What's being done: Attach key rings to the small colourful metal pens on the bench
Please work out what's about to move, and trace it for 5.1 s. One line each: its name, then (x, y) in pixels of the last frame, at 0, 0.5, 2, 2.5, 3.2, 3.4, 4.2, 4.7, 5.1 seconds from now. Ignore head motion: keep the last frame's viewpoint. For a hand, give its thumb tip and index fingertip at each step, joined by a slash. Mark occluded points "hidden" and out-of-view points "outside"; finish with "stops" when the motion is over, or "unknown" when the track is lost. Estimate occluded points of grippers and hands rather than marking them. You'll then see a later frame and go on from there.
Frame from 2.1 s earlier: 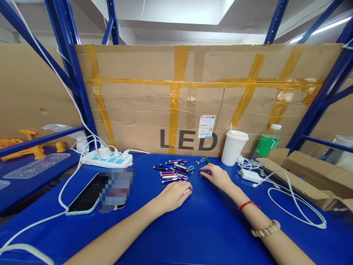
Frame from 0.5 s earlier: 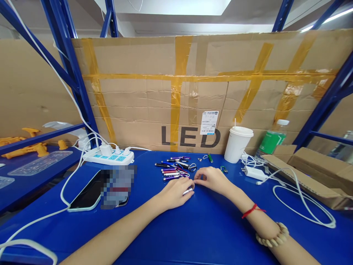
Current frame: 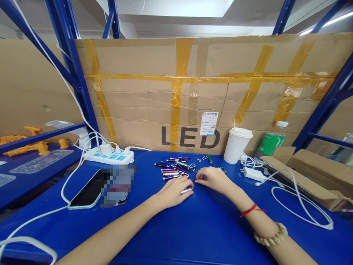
small silver metal pen: (186, 191) (186, 189) (185, 187) (184, 177) (186, 175) (187, 176) (187, 183) (186, 179) (186, 177)
small metal key ring: (195, 182) (194, 182) (191, 185) (192, 180) (190, 175) (191, 176) (190, 182) (188, 178) (188, 176)
left hand: (193, 192)/(191, 190) (193, 190)/(191, 188) (190, 188)/(187, 185) (186, 178)/(185, 176) (186, 178)/(188, 174) (187, 178)/(191, 175) (187, 184)/(188, 184) (188, 180)/(190, 179) (186, 177)/(189, 176)
right hand: (197, 180)/(198, 181) (196, 181)/(197, 182) (191, 186)/(194, 185) (192, 181)/(192, 179) (191, 176)/(186, 171) (191, 179)/(190, 175) (189, 184)/(194, 186) (187, 177)/(196, 183) (190, 177)/(190, 176)

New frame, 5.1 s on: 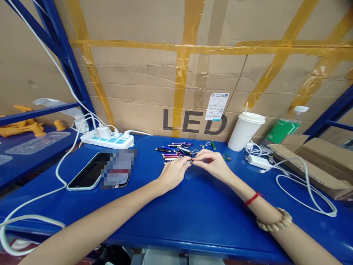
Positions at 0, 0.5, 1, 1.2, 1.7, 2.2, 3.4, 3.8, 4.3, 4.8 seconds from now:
small silver metal pen: (189, 162) (190, 164) (190, 167) (189, 167) (188, 161) (190, 169) (190, 166) (193, 172) (189, 163) (191, 166)
small metal key ring: (191, 161) (193, 165) (193, 168) (192, 166) (191, 161) (194, 169) (194, 167) (198, 172) (192, 163) (194, 166)
left hand: (188, 163)/(191, 162) (190, 166)/(193, 166) (190, 168)/(193, 168) (190, 168)/(193, 166) (188, 162)/(192, 159) (191, 169)/(192, 170) (190, 167)/(192, 165) (194, 173)/(199, 171) (189, 163)/(193, 164) (191, 167)/(192, 172)
right hand: (193, 162)/(193, 161) (194, 167)/(196, 168) (193, 169)/(196, 170) (191, 168)/(197, 170) (192, 162)/(193, 159) (195, 171)/(200, 173) (195, 168)/(197, 169) (196, 176)/(200, 164) (192, 164)/(193, 160) (197, 168)/(195, 169)

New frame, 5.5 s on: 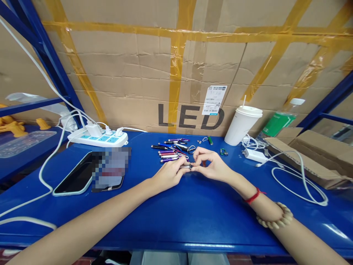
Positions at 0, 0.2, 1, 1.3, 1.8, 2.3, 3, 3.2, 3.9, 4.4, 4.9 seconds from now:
left hand: (187, 168)/(184, 169) (187, 166)/(184, 168) (187, 164)/(193, 162) (186, 163)/(189, 160) (187, 162)/(190, 162) (187, 167)/(190, 168) (188, 164)/(188, 163) (188, 164)/(190, 161) (188, 162)/(191, 161) (188, 165)/(189, 166) (186, 167)/(184, 170)
right hand: (191, 169)/(197, 170) (190, 167)/(197, 169) (189, 167)/(195, 170) (189, 165)/(193, 161) (191, 162)/(190, 161) (190, 167)/(193, 168) (188, 164)/(191, 164) (189, 163)/(193, 164) (191, 163)/(190, 157) (193, 167)/(194, 167) (189, 170)/(195, 170)

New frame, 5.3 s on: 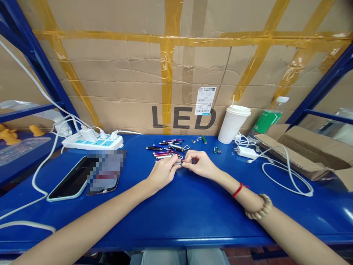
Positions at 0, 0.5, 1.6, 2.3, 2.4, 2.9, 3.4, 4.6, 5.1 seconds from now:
left hand: (179, 164)/(175, 167) (181, 163)/(181, 162) (181, 160)/(183, 166) (183, 168)/(184, 172) (182, 168)/(183, 172) (181, 165)/(184, 163) (180, 162)/(184, 159) (181, 168)/(181, 168) (180, 166)/(178, 168)

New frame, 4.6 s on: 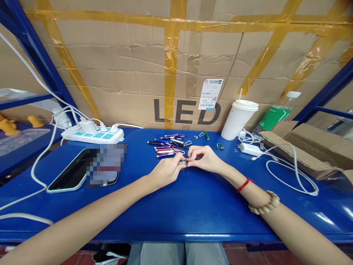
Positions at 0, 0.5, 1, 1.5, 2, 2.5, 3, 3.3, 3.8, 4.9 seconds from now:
small silver metal pen: (183, 163) (181, 161) (181, 158) (187, 163) (183, 155) (185, 160) (184, 163) (183, 160) (181, 158) (184, 156)
small metal key ring: (186, 163) (185, 161) (185, 158) (191, 164) (186, 155) (187, 161) (187, 163) (186, 160) (185, 158) (187, 157)
left hand: (183, 164)/(183, 164) (182, 161)/(180, 163) (184, 159)/(184, 158) (187, 165)/(192, 164) (183, 156)/(188, 158) (185, 160)/(187, 164) (183, 164)/(187, 164) (184, 161)/(186, 162) (184, 159)/(185, 158) (184, 158)/(185, 162)
right hand: (186, 165)/(193, 165) (184, 162)/(192, 164) (185, 159)/(191, 159) (190, 169)/(187, 150) (187, 158)/(188, 151) (190, 159)/(190, 162) (187, 165)/(195, 165) (185, 161)/(194, 163) (186, 158)/(191, 160) (189, 159)/(188, 159)

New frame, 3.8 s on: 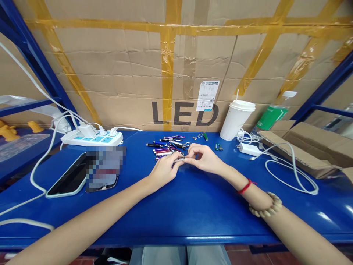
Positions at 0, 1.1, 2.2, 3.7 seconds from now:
small silver metal pen: (179, 160) (183, 158) (180, 160) (182, 168)
small metal key ring: (184, 160) (186, 159) (183, 160) (190, 165)
left hand: (182, 161)/(184, 160) (182, 159)/(184, 163) (181, 161)/(185, 159) (187, 170)/(188, 166)
right hand: (184, 160)/(189, 161) (187, 160)/(186, 160) (182, 160)/(190, 164) (191, 173)/(187, 163)

